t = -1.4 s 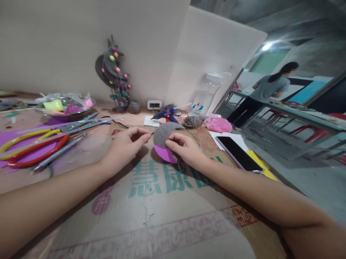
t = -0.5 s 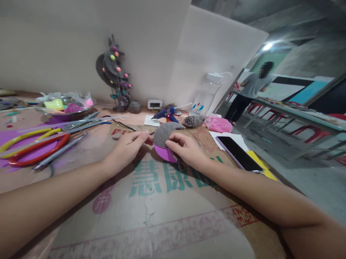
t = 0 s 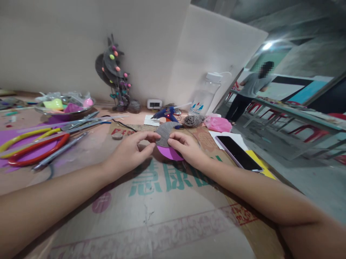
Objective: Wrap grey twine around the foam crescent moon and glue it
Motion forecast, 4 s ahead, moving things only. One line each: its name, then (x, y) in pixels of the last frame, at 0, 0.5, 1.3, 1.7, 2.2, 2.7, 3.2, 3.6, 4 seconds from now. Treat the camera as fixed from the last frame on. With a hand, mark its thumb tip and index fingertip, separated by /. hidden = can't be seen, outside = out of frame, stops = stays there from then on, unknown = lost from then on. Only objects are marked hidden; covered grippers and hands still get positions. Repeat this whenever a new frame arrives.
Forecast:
purple foam crescent moon wrapped in grey twine: (164, 139) (164, 138) (163, 138) (161, 140) (160, 141) (160, 139) (160, 139) (160, 139) (156, 135)
left hand: (154, 145)/(159, 139) (156, 146)/(160, 141) (157, 144)/(158, 131) (156, 148)/(158, 145) (147, 130)/(147, 139) (156, 144)/(153, 146) (157, 143)/(151, 148) (156, 140)/(155, 146) (152, 134)/(150, 142)

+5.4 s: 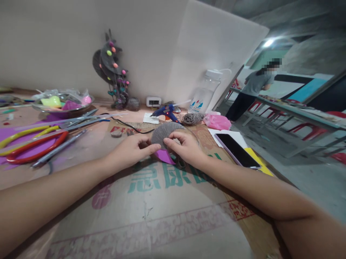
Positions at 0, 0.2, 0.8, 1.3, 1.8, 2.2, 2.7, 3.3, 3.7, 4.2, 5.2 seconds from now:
purple foam crescent moon wrapped in grey twine: (159, 138) (159, 138) (158, 134) (156, 132) (155, 132) (155, 132) (155, 129) (150, 127) (147, 133) (145, 129) (146, 127)
grey twine strand: hidden hidden hidden hidden hidden hidden hidden hidden (167, 143) (161, 149) (165, 136)
left hand: (160, 145)/(155, 152) (159, 147)/(155, 154) (160, 146)/(159, 145) (154, 135)/(149, 144) (154, 134)/(147, 143) (153, 133)/(149, 142) (155, 137)/(157, 138) (154, 136)/(155, 136) (157, 138)/(156, 131) (151, 132)/(149, 139) (151, 131)/(147, 134)
right hand: (164, 139)/(169, 147) (164, 140)/(168, 147) (164, 140)/(165, 143) (165, 138)/(163, 144) (164, 140)/(165, 144) (165, 138)/(161, 140) (166, 139)/(165, 139) (163, 143)/(167, 137) (167, 145)/(167, 144) (164, 150)/(162, 151) (174, 146)/(165, 144)

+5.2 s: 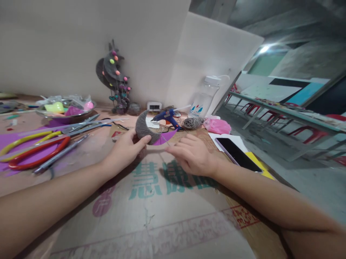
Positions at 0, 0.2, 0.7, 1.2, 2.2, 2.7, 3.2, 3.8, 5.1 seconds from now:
blue hot glue gun: (167, 115) (167, 115) (168, 115) (171, 111) (184, 140) (182, 142) (182, 143) (182, 143) (171, 113)
grey twine strand: (166, 141) (172, 146) stops
right hand: (175, 151)/(166, 149) (179, 136)/(176, 130) (172, 125)/(171, 119) (172, 120)/(171, 117) (177, 147)/(183, 147) (176, 148)/(178, 147) (175, 150)/(180, 149) (175, 150)/(180, 148) (168, 119)/(172, 122)

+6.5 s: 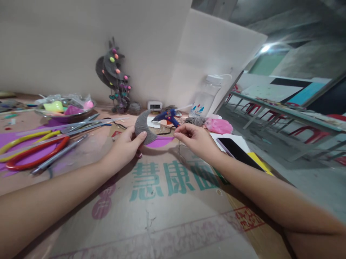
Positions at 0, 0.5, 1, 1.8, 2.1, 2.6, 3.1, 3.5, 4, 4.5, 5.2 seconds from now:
purple foam crescent moon wrapped in grey twine: (145, 130) (152, 138) (155, 141) (148, 131) (147, 134) (151, 136) (156, 135) (156, 135) (157, 137) (154, 133) (155, 136)
grey twine strand: (171, 137) (171, 134) (172, 133) (171, 138) (167, 151) (168, 153) (165, 151) (164, 154) (165, 158) (166, 154) (166, 154)
left hand: (150, 132)/(148, 136) (155, 139)/(156, 140) (158, 143)/(158, 144) (154, 134)/(152, 134) (154, 134)/(154, 135) (153, 136)/(153, 131) (156, 138)/(154, 143) (156, 137)/(151, 149) (158, 141)/(152, 151) (153, 133)/(148, 146) (154, 133)/(149, 145)
right hand: (175, 134)/(176, 136) (175, 134)/(176, 137) (175, 134)/(176, 137) (175, 137)/(175, 142) (171, 156)/(170, 156) (174, 145)/(172, 145) (165, 146)/(165, 151) (164, 147)/(165, 154) (165, 145)/(167, 153) (180, 129)/(178, 126) (171, 122)/(173, 118)

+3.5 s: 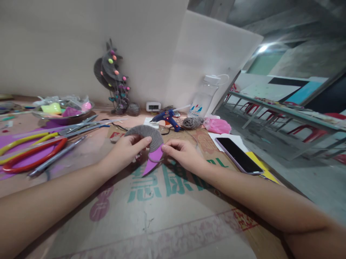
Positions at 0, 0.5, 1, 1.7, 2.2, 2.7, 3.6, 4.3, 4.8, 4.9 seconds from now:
purple foam crescent moon wrapped in grey twine: (154, 136) (155, 138) (151, 134) (152, 137) (153, 137) (153, 134) (148, 131) stops
blue hot glue gun: (166, 116) (166, 116) (166, 116) (166, 115) (167, 114) (185, 109) (176, 149) stops
left hand: (153, 138)/(148, 150) (155, 141)/(149, 152) (151, 134)/(146, 147) (151, 134)/(147, 145) (151, 135)/(147, 146) (149, 134)/(145, 145) (146, 132)/(141, 143) stops
right hand: (162, 147)/(163, 154) (162, 146)/(165, 153) (178, 129)/(176, 127) (169, 122)/(171, 119) (167, 121)/(168, 120) (178, 116)/(177, 123) (170, 157)/(174, 155) stops

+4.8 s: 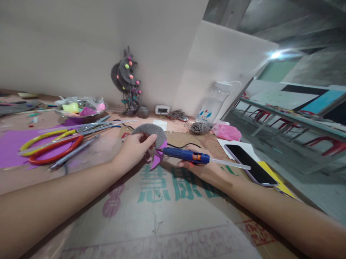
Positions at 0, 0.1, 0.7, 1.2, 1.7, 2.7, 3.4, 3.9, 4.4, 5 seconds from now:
blue hot glue gun: (185, 155) (185, 155) (188, 153) (188, 151) (190, 148) (190, 146) (201, 124) (173, 118) stops
grey twine strand: (175, 158) (175, 158) (175, 158) (175, 158) (175, 158) (175, 158) (175, 158) (175, 158) (175, 158) (170, 150)
right hand: (178, 163)/(182, 160) (178, 163)/(182, 159) (180, 161)/(184, 158) (181, 157)/(187, 157) (183, 154)/(190, 156) (188, 155)/(186, 153) (195, 129)/(191, 139) (172, 123)/(174, 123) (173, 150)/(173, 145) (176, 149)/(173, 155)

